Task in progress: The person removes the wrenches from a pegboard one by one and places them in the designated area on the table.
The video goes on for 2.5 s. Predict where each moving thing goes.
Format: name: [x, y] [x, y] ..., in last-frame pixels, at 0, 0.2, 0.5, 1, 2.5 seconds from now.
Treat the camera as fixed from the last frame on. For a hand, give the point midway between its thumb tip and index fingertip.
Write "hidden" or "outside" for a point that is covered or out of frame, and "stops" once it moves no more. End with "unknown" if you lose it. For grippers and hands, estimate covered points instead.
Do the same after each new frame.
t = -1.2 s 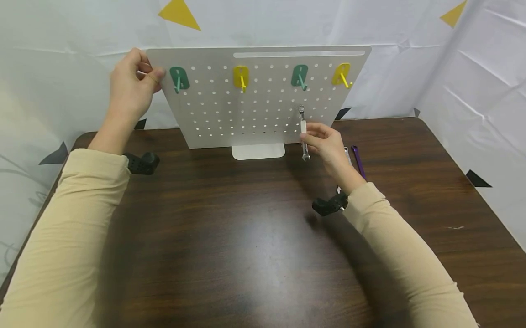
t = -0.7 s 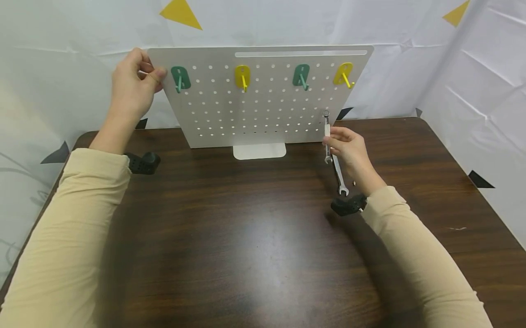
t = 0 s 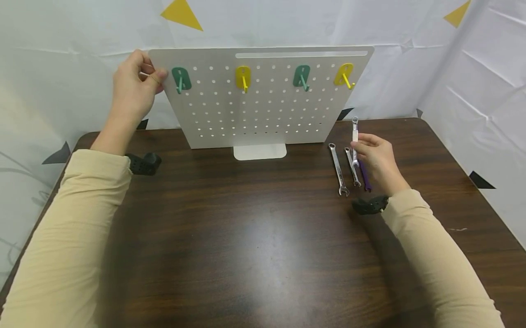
silver wrench with white handle: [355, 142] [362, 146] [368, 152] [373, 162] [372, 166]
right hand: [350, 142] [355, 146] [363, 151] [368, 159] [368, 165]

